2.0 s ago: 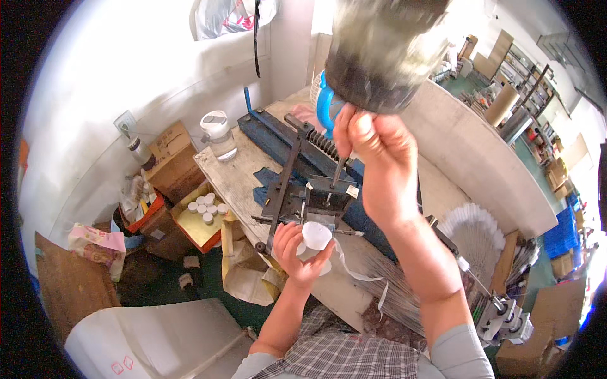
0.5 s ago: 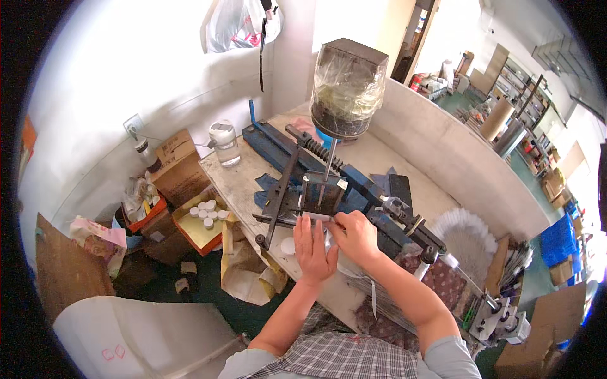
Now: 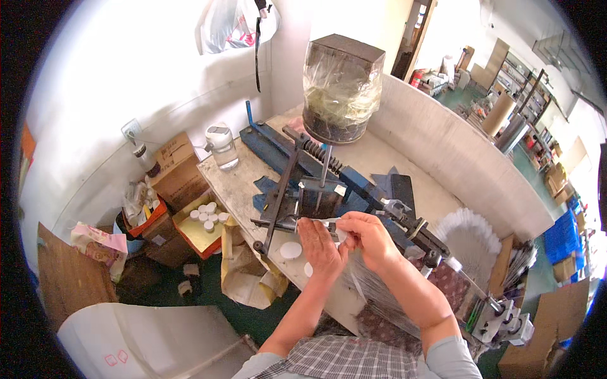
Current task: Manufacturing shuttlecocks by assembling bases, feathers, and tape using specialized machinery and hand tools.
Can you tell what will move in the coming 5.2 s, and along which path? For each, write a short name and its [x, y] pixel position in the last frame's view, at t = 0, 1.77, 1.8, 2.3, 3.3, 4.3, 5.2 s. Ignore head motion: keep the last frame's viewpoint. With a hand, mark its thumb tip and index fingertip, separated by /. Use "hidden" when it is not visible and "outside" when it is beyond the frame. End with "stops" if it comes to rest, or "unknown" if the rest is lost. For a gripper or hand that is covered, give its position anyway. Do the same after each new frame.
round white bristle bundle: [309, 270] [314, 264] [312, 262] [312, 265] [330, 279] [328, 288] [328, 293]
white paper strip: [352, 263] [374, 279] [370, 279] [338, 259] stops
left hand: [345, 237]/[316, 220] [311, 275]/[308, 253] [310, 274]/[305, 252] [313, 279]/[299, 253] [327, 294]/[322, 267] [324, 300]/[325, 276] [328, 306]/[335, 285]
right hand: [341, 220]/[338, 229] [374, 286]/[373, 284] [371, 286]/[368, 282] [350, 270]/[351, 261] [338, 293]/[332, 294] [332, 304]/[328, 303] [339, 302]/[337, 301]

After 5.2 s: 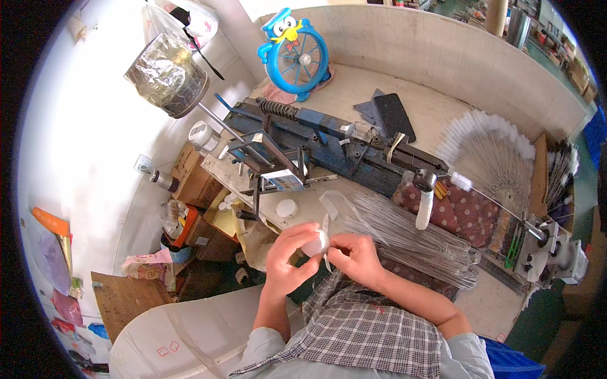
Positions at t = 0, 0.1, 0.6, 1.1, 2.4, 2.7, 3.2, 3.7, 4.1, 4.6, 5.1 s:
round white bristle bundle: [316, 244] [318, 244] [301, 246] [295, 235] [308, 251] [306, 253] [304, 249] [299, 244] [294, 244] [297, 236] [307, 240]
left hand: [316, 258]/[314, 234] [320, 259]/[318, 237] [289, 248]/[294, 228] [291, 248]/[287, 225] [301, 265]/[295, 229] [298, 265]/[296, 233] [286, 263]/[292, 220] [276, 246]/[290, 216] [272, 232]/[289, 218] [280, 223]/[296, 219] [293, 228]/[308, 226]
right hand: [330, 252]/[331, 251] [332, 251]/[334, 251] [352, 240]/[353, 251] [356, 225]/[357, 238] [320, 248]/[320, 259] [320, 252]/[320, 263] [321, 252]/[317, 263] [332, 236]/[338, 241] [341, 235]/[348, 244] [317, 250]/[317, 239] [313, 253]/[313, 255]

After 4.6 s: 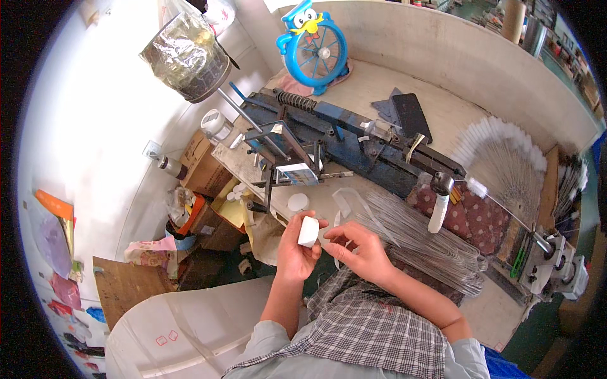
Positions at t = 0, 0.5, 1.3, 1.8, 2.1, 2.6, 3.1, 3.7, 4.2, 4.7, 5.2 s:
round white bristle bundle: [308, 231] [319, 236] [320, 242] [319, 247] [320, 246] [318, 242] [320, 243] [326, 247] [320, 250] [309, 229] [326, 246]
white paper strip: hidden hidden hidden hidden hidden hidden hidden hidden [345, 242] [339, 241] [343, 258]
left hand: [291, 217]/[309, 214] [305, 223]/[320, 222] [307, 223]/[321, 225] [307, 236]/[321, 225] [309, 241]/[321, 223] [303, 227]/[320, 223] [306, 230]/[317, 227] [316, 232]/[323, 229] [303, 226]/[331, 240] [302, 226]/[316, 219] [309, 219]/[327, 225]
right hand: [329, 247]/[329, 236] [325, 250]/[324, 252] [334, 250]/[331, 261] [331, 253]/[331, 262] [332, 253]/[331, 262] [331, 254]/[328, 262] [331, 256]/[329, 259] [340, 255]/[340, 262] [358, 246]/[352, 252] [372, 243]/[367, 254] [389, 259]/[384, 269]

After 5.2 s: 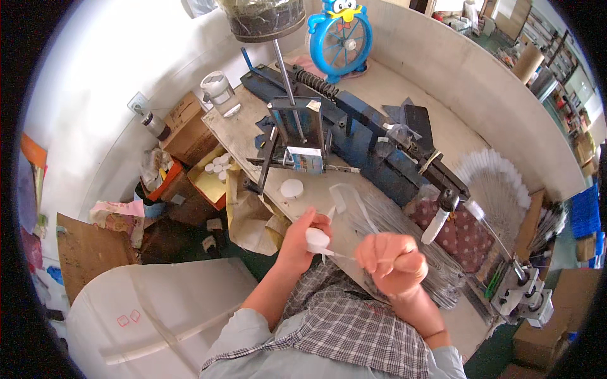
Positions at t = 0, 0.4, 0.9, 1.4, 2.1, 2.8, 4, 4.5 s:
round white bristle bundle: [317, 240] [326, 266] [297, 223] [301, 208] [314, 204] [336, 242] [317, 202] [307, 201]
white paper strip: [341, 256] [367, 237] [373, 223] [349, 291] [326, 236] [365, 200] [318, 260] [311, 256]
left hand: [305, 209]/[321, 218] [339, 252]/[348, 257] [286, 203]/[307, 210] [275, 188]/[300, 197] [315, 211]/[305, 187] [329, 260]/[335, 218] [314, 220]/[317, 194] [300, 208]/[303, 190]
right hand: [399, 264]/[392, 273] [440, 204]/[428, 220] [486, 217]/[476, 231] [488, 369]/[450, 370] [329, 240]/[336, 236] [397, 174]/[389, 178] [327, 296]/[332, 296] [321, 321]/[339, 312]

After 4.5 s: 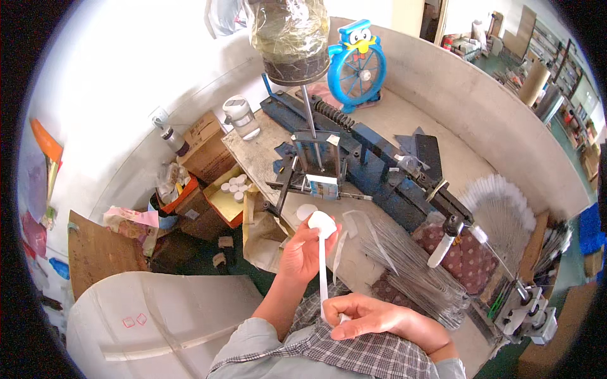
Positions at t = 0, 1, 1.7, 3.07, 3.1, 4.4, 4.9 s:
round white bristle bundle: [322, 225] [321, 223] [329, 222] [320, 216] [320, 215] [319, 215] [298, 198]
white paper strip: [323, 275] [326, 288] [330, 293] [329, 305] [329, 305] [368, 302] [371, 246]
left hand: [315, 230]/[318, 214] [314, 228]/[320, 212] [314, 223]/[320, 209] [314, 222]/[317, 211] [315, 223]/[317, 210] [308, 218]/[310, 203] [303, 211]/[285, 185]
right hand: [331, 333]/[347, 327] [352, 378]/[371, 363] outside/[377, 370] outside outside outside [383, 290]/[382, 278]

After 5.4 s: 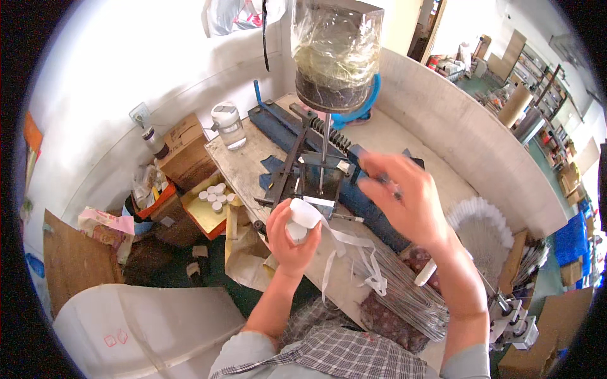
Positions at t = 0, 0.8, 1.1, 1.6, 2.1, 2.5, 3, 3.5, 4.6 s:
plastic-wrapped press weight on metal rod: [336, 55] [393, 1] [380, 21] [364, 25] [364, 25] [364, 25] [364, 25] [364, 25] [388, 18]
round white bristle bundle: [304, 213] [321, 197] [326, 197] [322, 199] [323, 198] [323, 197] [324, 195] [328, 196] hidden
white paper strip: [370, 265] [365, 257] [367, 260] [369, 268] [371, 250] [433, 152] [363, 262] [363, 267] [363, 267]
left hand: [317, 223]/[289, 208] [339, 207]/[306, 201] [343, 200]/[311, 193] [340, 222]/[318, 201] [351, 200]/[325, 188] [349, 196]/[328, 189] [337, 233]/[325, 212] [341, 220]/[334, 199] [380, 186]/[371, 153]
right hand: [367, 191]/[368, 168] [349, 72]/[336, 89] [343, 96]/[334, 108] [340, 206]/[351, 200] [358, 196]/[360, 211] [511, 117]/[483, 153] [371, 259]/[378, 260] [351, 118]/[344, 111] [336, 96]/[330, 111]

